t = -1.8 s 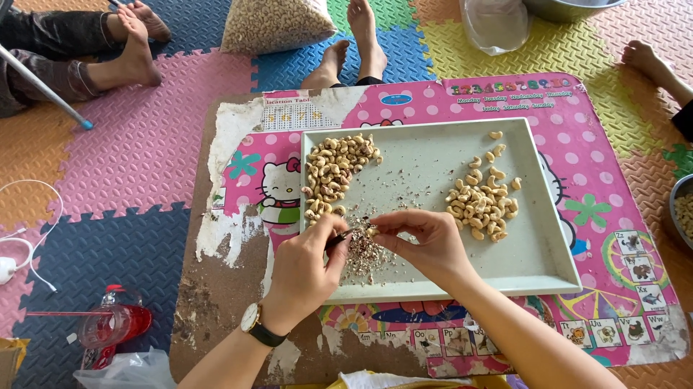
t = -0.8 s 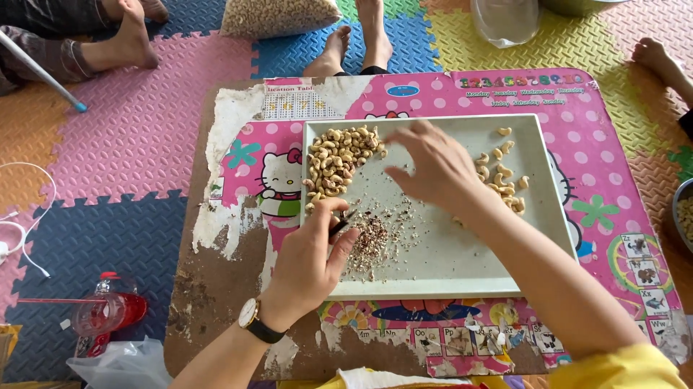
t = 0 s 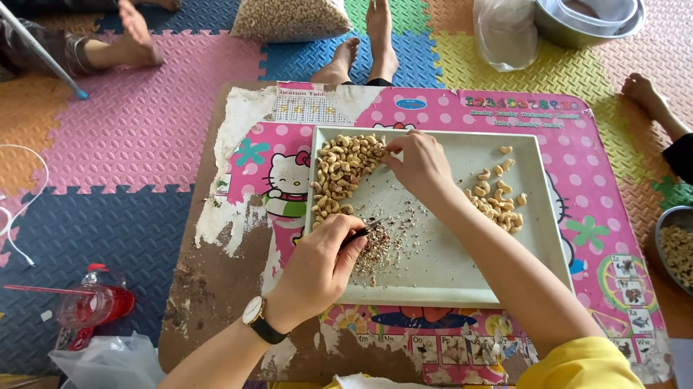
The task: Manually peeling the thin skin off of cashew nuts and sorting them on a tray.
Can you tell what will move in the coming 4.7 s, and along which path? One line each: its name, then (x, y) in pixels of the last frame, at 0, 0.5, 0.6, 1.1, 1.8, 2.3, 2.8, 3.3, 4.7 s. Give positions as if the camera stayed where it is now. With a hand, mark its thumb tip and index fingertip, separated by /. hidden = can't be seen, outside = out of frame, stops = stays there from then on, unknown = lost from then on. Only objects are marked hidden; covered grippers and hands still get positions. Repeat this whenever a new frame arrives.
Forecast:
small black-handled knife: (355, 234) (351, 234) (361, 233) hidden hidden hidden (367, 247) (352, 238) (355, 235)
cashew nut: (384, 153) (382, 221) (379, 230) (385, 230) (387, 234) (384, 233) (384, 236) (383, 234) (383, 230)
left hand: (363, 243)/(362, 230) (361, 240)/(369, 203) (361, 243)/(374, 204) (367, 247)/(388, 210) (361, 249)/(390, 214) (355, 245)/(387, 216) (362, 255)/(392, 219) (352, 241)/(385, 215) (356, 238)/(368, 203)
right hand: (387, 161)/(388, 153) (394, 224)/(378, 210) (391, 234)/(375, 218) (397, 235)/(385, 224) (397, 237)/(390, 228) (396, 237)/(389, 229) (396, 241)/(391, 231) (394, 237)/(386, 229) (398, 234)/(384, 221)

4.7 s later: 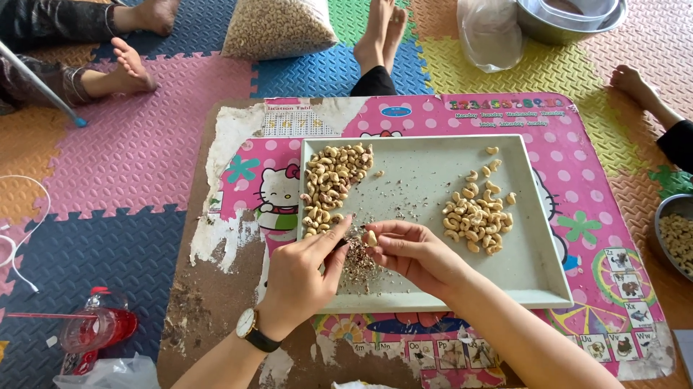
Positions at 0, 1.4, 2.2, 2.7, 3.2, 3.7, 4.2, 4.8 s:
cashew nut: (370, 238) (388, 241) hidden hidden hidden hidden hidden hidden
small cashew piece: (379, 173) (379, 173) (376, 172) (370, 229) (380, 237) stops
left hand: (340, 248)/(350, 212) (350, 253)/(358, 225) (342, 257)/(339, 253) (352, 257)/(366, 224) (359, 263)/(378, 233) (349, 266)/(377, 235) stops
right hand: (385, 241)/(371, 229) (385, 249)/(372, 235) (378, 172)/(371, 171) (382, 234)/(371, 224) (391, 240)/(379, 228) (389, 245)/(380, 231) stops

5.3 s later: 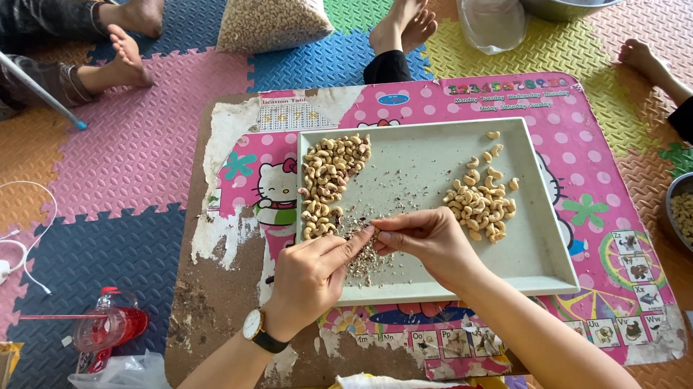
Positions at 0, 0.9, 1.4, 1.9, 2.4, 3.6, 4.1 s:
small black-handled knife: hidden (330, 271) (333, 262) (335, 254) (337, 245) (324, 240) (308, 230)
small cashew piece: (375, 230) (375, 230) (378, 232) (377, 233) (373, 237) (477, 197) hidden
left hand: (343, 260)/(372, 229) (350, 253)/(369, 222) (343, 256)/(371, 229) (342, 258)/(373, 228) (343, 249)/(370, 228) (335, 231)/(330, 244) (325, 223)/(316, 244)
right hand: (384, 240)/(377, 225) (387, 235)/(375, 221) (387, 236)/(375, 229) (387, 239)/(379, 229) (384, 238)/(372, 231) (495, 211)/(483, 194) (343, 200)/(357, 199)

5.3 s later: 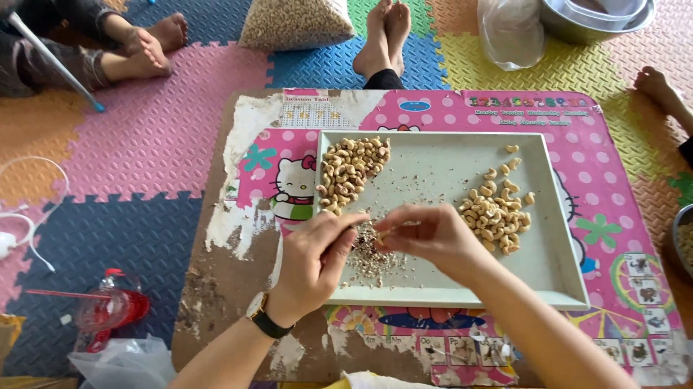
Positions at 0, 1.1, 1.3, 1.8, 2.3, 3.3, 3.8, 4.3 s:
small black-handled knife: (349, 234) (354, 260) (354, 260) (359, 248) (355, 261) (361, 241) (355, 259) (357, 258)
cashew nut: (378, 234) (397, 240) (396, 239) (395, 240) (395, 240) (402, 232) (397, 240) (397, 242)
left hand: (352, 231)/(370, 214) (366, 257)/(397, 225) (361, 258)/(396, 226) (366, 248)/(393, 226) (378, 251)/(401, 232) (371, 245)/(377, 236) (382, 253)/(395, 240) (377, 255)/(401, 237)
right hand: (389, 243)/(381, 229) (403, 253)/(399, 229) (403, 252)/(399, 231) (401, 251)/(398, 228) (401, 250)/(397, 227) (412, 230)/(401, 222) (404, 236)/(395, 232) (405, 235)/(398, 233)

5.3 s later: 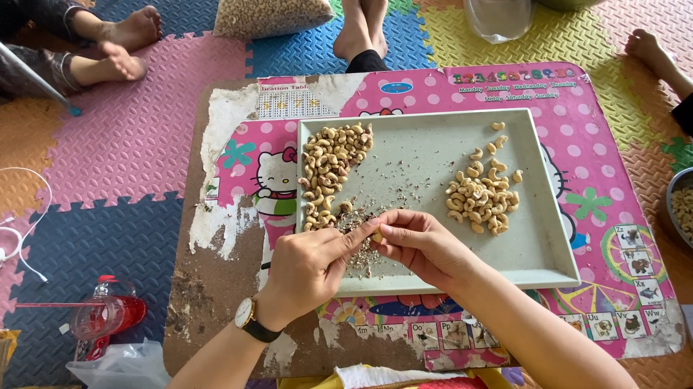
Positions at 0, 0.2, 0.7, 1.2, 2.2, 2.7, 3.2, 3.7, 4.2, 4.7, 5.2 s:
small black-handled knife: (334, 250) (334, 250) (333, 250) (335, 231) (329, 270) (335, 231) (333, 237) (332, 238) (324, 243) stops
cashew nut: hidden hidden hidden hidden (319, 204) (369, 201) (364, 221) stops
left hand: (356, 242)/(379, 225) (355, 243)/(380, 226) (349, 238)/(376, 222) (350, 232)/(345, 230) (355, 277)/(364, 267) (346, 236)/(349, 198) (343, 240)/(360, 200) (342, 237)/(358, 201) (335, 234)/(360, 198) (340, 235)/(358, 199) (336, 241)/(360, 202)
right hand: (385, 226)/(379, 224) (386, 226)/(378, 225) (385, 230)/(378, 227) (437, 206)/(423, 187) (321, 206)/(321, 201) (386, 202)/(370, 191) (380, 224)/(376, 216) (372, 234)/(380, 225) (366, 233)/(376, 232) (363, 237)/(361, 213) (368, 238)/(367, 223)

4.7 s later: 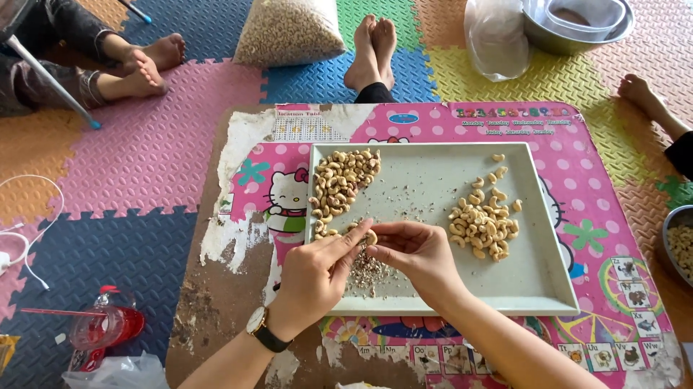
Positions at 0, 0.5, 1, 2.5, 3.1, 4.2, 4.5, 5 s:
right hand: (373, 253)/(371, 231) (378, 255)/(377, 240) stops

